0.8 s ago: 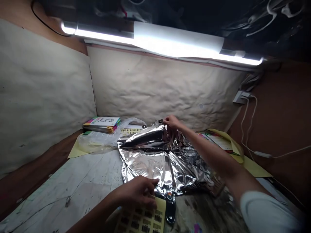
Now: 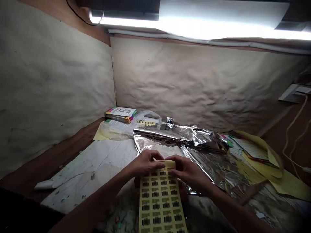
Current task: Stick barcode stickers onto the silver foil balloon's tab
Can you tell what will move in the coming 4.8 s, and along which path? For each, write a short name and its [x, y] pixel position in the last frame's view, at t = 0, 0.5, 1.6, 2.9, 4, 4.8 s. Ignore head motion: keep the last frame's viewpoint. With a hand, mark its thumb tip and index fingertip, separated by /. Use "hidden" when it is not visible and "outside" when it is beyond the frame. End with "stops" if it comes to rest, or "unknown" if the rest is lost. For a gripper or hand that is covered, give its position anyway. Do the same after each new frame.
yellow barcode sticker sheet: [160, 201] [164, 205] [150, 209] [144, 221] [155, 207] [166, 190]
silver foil balloon: [173, 150] [173, 150] [173, 150] [173, 150] [170, 129] [174, 134]
small clear barcode sticker: hidden [167, 165] [183, 182] [179, 187] hidden hidden
left hand: [165, 164]/[163, 163] [167, 167]/[166, 164] [160, 176]/[159, 175] [158, 193]/[161, 189] [162, 209]/[173, 176] [163, 159]/[161, 157]
right hand: [169, 170]/[165, 161] [171, 167]/[167, 164] [184, 176]/[187, 179] [188, 198]/[180, 196] [177, 112]/[178, 113] [169, 158]/[167, 153]

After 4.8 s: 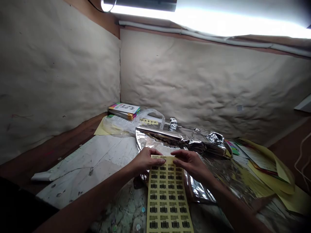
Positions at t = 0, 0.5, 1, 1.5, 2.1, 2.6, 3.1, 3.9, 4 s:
yellow barcode sticker sheet: [168, 196] [170, 200] [171, 202] [152, 200] [153, 197] [153, 217] [154, 222] stops
silver foil balloon: [173, 148] [173, 148] [173, 148] [173, 148] [173, 148] [173, 148] [176, 160] stops
small clear barcode sticker: hidden hidden [178, 161] [186, 189] [184, 190] [184, 190] hidden hidden hidden
left hand: [166, 162]/[163, 159] [167, 164]/[164, 164] [165, 156]/[163, 161] [156, 154]/[148, 157] [154, 154]/[150, 158] [156, 184]/[151, 185] [171, 209]/[161, 202] [170, 210]/[162, 207] [171, 210]/[164, 207]
right hand: [173, 162]/[170, 156] [171, 162]/[166, 160] [182, 161]/[182, 164] [190, 185]/[192, 190] [191, 187]/[186, 176] [193, 200]/[186, 199] [190, 177]/[190, 179] [189, 170]/[193, 178] [187, 169]/[193, 175]

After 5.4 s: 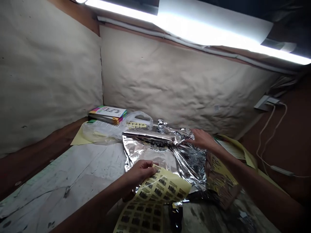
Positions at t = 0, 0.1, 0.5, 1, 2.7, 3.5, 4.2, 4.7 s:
yellow barcode sticker sheet: [148, 201] [150, 200] [154, 203] [146, 199] [118, 197] outside outside outside
silver foil balloon: [165, 159] [165, 159] [165, 159] [165, 159] [165, 159] [165, 159] [167, 165] [171, 167]
left hand: [160, 170]/[158, 175] [161, 173]/[158, 177] [161, 173]/[158, 177] [153, 154]/[155, 156] [145, 156]/[137, 165] [161, 195]/[147, 202] [167, 217]/[161, 220] [168, 225]/[167, 228]
right hand: [186, 139]/[188, 130] [197, 143]/[197, 139] [198, 128]/[200, 127] [160, 161]/[157, 153] [179, 186]/[182, 190] [186, 201]/[178, 201] [179, 180]/[182, 177] [176, 183]/[177, 185]

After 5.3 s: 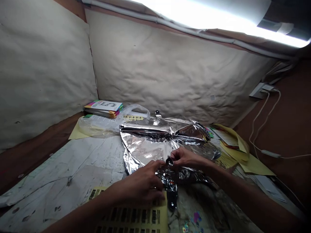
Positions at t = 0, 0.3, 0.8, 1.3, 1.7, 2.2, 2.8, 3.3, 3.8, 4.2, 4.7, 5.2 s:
yellow barcode sticker sheet: [129, 216] [129, 217] [129, 218] [129, 216] [130, 218] [131, 217] [129, 219] [132, 207] [134, 196] [134, 183] [144, 175] [143, 182]
silver foil balloon: [161, 149] [161, 149] [162, 150] [162, 150] [162, 150] [163, 150] [162, 147] [157, 124] [159, 127] [166, 127] stops
left hand: [165, 201]/[162, 202] [165, 203]/[162, 202] [164, 201]/[161, 204] [165, 200]/[164, 202] [165, 203]/[160, 209] [162, 199]/[157, 204] [165, 209]/[160, 211] unknown
right hand: [172, 167]/[175, 164] [171, 170]/[176, 166] [172, 160]/[180, 169] [170, 163]/[176, 165] [170, 166]/[166, 163] [175, 171]/[177, 172] [173, 142]/[176, 146] [160, 108]/[163, 108] [160, 117]/[160, 117] [155, 155]/[148, 144] [154, 149]/[155, 131] [153, 152]/[152, 154]

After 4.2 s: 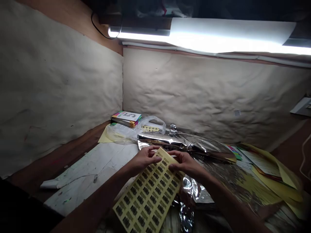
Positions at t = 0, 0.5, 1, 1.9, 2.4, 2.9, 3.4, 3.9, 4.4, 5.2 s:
yellow barcode sticker sheet: [148, 193] [158, 187] [157, 194] [156, 196] [166, 203] [152, 188] [138, 207] [137, 211] [139, 221] [142, 217]
silver foil balloon: [190, 162] [190, 162] [190, 162] [190, 162] [190, 162] [190, 162] [190, 162] [190, 162] [190, 162] [176, 162]
small clear barcode sticker: hidden hidden hidden hidden [166, 159] [189, 177] [189, 196] [188, 195] [188, 195] hidden
left hand: [162, 157]/[162, 150] [164, 156]/[159, 144] [166, 157]/[168, 153] [166, 157]/[166, 164] [165, 154]/[164, 165] [158, 151]/[154, 155] [165, 174]/[160, 176] [166, 179]/[162, 180] [171, 193]/[174, 193] [171, 200]/[176, 198]
right hand: [170, 168]/[164, 156] [169, 162]/[170, 144] [168, 164]/[167, 167] [170, 159]/[169, 158] [169, 162]/[166, 162] [194, 178]/[195, 180] [189, 192]/[191, 194] [195, 201]/[187, 189] [194, 192]/[195, 194] [193, 174]/[194, 175]

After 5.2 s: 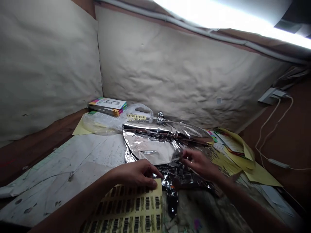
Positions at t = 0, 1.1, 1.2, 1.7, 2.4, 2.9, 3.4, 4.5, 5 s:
yellow barcode sticker sheet: [127, 208] [136, 201] [138, 196] [145, 177] [144, 181] [144, 185] [141, 185] stops
silver foil balloon: [163, 150] [163, 137] [165, 126] [162, 126] [168, 128] stops
small clear barcode sticker: hidden hidden hidden hidden hidden hidden [153, 147] [173, 176] [172, 178]
left hand: [158, 187]/[163, 183] [156, 186]/[160, 165] [155, 186]/[160, 165] [150, 147]/[151, 144] [152, 146]/[154, 144] [152, 146]/[154, 149] [153, 147]/[157, 147] [150, 147]/[144, 155] [148, 144]/[146, 151]
right hand: [179, 159]/[180, 160] [176, 128]/[177, 132] [174, 116]/[175, 118] [163, 117]/[164, 116] [157, 149]/[155, 147] [157, 149]/[155, 147] [157, 149]/[156, 148] [175, 175]/[174, 173] [177, 174]/[173, 167]

